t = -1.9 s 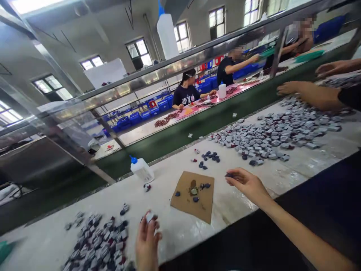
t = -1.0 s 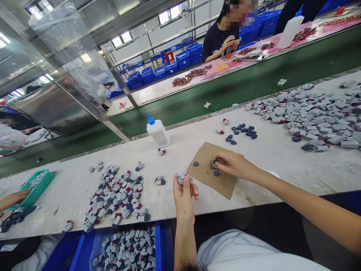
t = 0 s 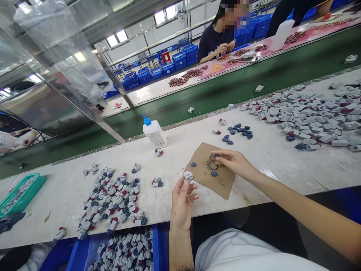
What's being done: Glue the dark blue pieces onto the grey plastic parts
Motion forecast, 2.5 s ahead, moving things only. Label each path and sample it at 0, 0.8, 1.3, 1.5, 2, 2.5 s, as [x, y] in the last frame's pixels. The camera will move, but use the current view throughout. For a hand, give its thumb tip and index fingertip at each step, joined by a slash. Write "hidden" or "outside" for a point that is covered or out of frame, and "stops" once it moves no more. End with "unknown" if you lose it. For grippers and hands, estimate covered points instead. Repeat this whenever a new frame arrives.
grey plastic part: [188, 176] [197, 181] [199, 185] [200, 185] [200, 193] [203, 185]
dark blue piece: [215, 157] [211, 168] [208, 177] [209, 180] [208, 190] [212, 185]
left hand: [188, 182]/[188, 175] [200, 180]/[195, 177] [204, 181]/[198, 179] [205, 183]/[198, 178] [205, 190]/[199, 182] [207, 184]/[203, 181]
right hand: [215, 157]/[211, 154] [216, 165]/[210, 167] [208, 175]/[204, 174] [209, 176]/[206, 176] [212, 183]/[213, 189] [206, 159]/[203, 169]

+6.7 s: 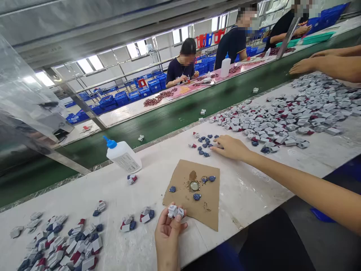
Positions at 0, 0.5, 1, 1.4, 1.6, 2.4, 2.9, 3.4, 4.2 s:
grey plastic part: [175, 212] [173, 215] [171, 217] [177, 227] [179, 232] [140, 244] [118, 251] stops
dark blue piece: hidden [206, 148] [199, 176] [190, 216] [187, 221] [137, 233] stops
grey plastic part: [141, 138] [141, 138] [141, 138] [141, 138] [141, 138] [141, 138] hidden hidden [158, 218]
dark blue piece: hidden hidden [209, 155] [209, 155] [209, 155] [209, 155] [211, 149] [213, 143] [189, 190]
left hand: [180, 212]/[173, 205] [174, 216]/[169, 208] [169, 215]/[168, 211] [181, 224]/[176, 220] [184, 230]/[179, 225] [130, 240]/[114, 224] [110, 155]/[108, 152] [105, 147]/[100, 145] [161, 218]/[158, 207]
right hand: [211, 148]/[213, 145] [208, 151]/[207, 150] [198, 184]/[197, 191] [181, 217]/[179, 219] [180, 222]/[178, 229] [178, 188]/[169, 175] unknown

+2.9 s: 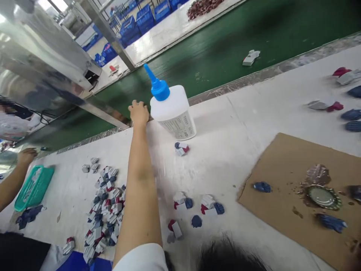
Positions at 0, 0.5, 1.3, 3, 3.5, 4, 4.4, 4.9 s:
grey plastic part: [251, 57] [251, 57] [251, 57] hidden [160, 79] hidden [258, 240] [257, 224]
dark blue piece: outside outside outside outside outside outside outside [322, 204]
left hand: [145, 107]/[141, 103] [138, 96]/[131, 92] outside/[257, 233] [157, 203]/[142, 183] [166, 91]/[163, 88] [114, 138]/[101, 137] outside/[268, 230] outside/[281, 237]

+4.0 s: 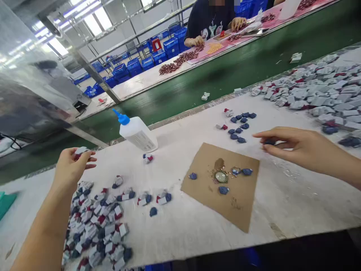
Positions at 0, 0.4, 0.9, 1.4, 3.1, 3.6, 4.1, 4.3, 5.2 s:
grey plastic part: [81, 151] [174, 201] [190, 205] [197, 217] hidden hidden hidden hidden hidden
dark blue piece: [270, 141] [221, 174] [218, 179] [207, 214] hidden hidden hidden hidden hidden
grey plastic part: [205, 96] [205, 96] [205, 96] [205, 96] [205, 96] [185, 123] [113, 221] [141, 202] [185, 215]
dark blue piece: [241, 140] [241, 140] [241, 140] [241, 140] [241, 140] [241, 140] [244, 135] [234, 159] [225, 173]
left hand: [95, 149]/[85, 149] [180, 205]/[177, 190] [195, 213]/[189, 197] [206, 228]/[197, 217] [157, 119]/[154, 114] unknown
right hand: [262, 146]/[253, 140] [226, 176]/[215, 173] [221, 176]/[215, 178] [215, 221]/[202, 214] unknown

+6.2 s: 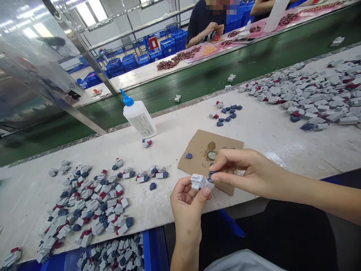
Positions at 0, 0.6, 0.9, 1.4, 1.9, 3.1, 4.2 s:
grey plastic part: [200, 182] [195, 181] [160, 186] hidden hidden hidden hidden
dark blue piece: [212, 175] [204, 178] hidden hidden hidden hidden hidden
grey plastic part: [177, 98] [177, 98] [177, 98] [152, 99] [209, 134] [189, 167] [199, 169]
dark blue piece: hidden hidden hidden hidden hidden [212, 154] [210, 168]
left hand: [210, 184]/[199, 179] [201, 187]/[193, 183] [167, 190]/[160, 176] unknown
right hand: [213, 176]/[214, 174] [206, 163]/[205, 173] [208, 111]/[200, 118] [150, 105]/[150, 101] [204, 147]/[192, 140] [214, 153]/[212, 156] [210, 166]/[212, 166]

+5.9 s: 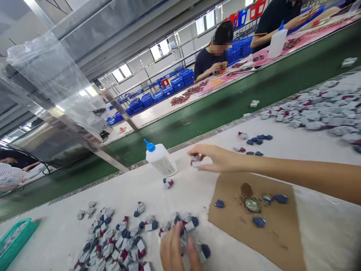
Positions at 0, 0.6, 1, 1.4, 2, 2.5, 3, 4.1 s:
grey plastic part: [196, 161] outside [238, 264] [241, 270] [241, 268] outside [256, 270] hidden
dark blue piece: [259, 154] [262, 154] [255, 159] [252, 204] [260, 227] [273, 263] [270, 268] hidden
left hand: [190, 232]/[183, 218] [270, 270]/[249, 255] [238, 262]/[228, 258] [246, 270]/[240, 261] [247, 267]/[242, 259] outside/[258, 261] outside/[260, 267] [179, 249]/[159, 230]
right hand: [200, 168]/[188, 156] [263, 156]/[258, 153] [267, 166]/[258, 167] [266, 208]/[252, 212] [258, 210]/[248, 211] [290, 270]/[269, 261] outside unknown

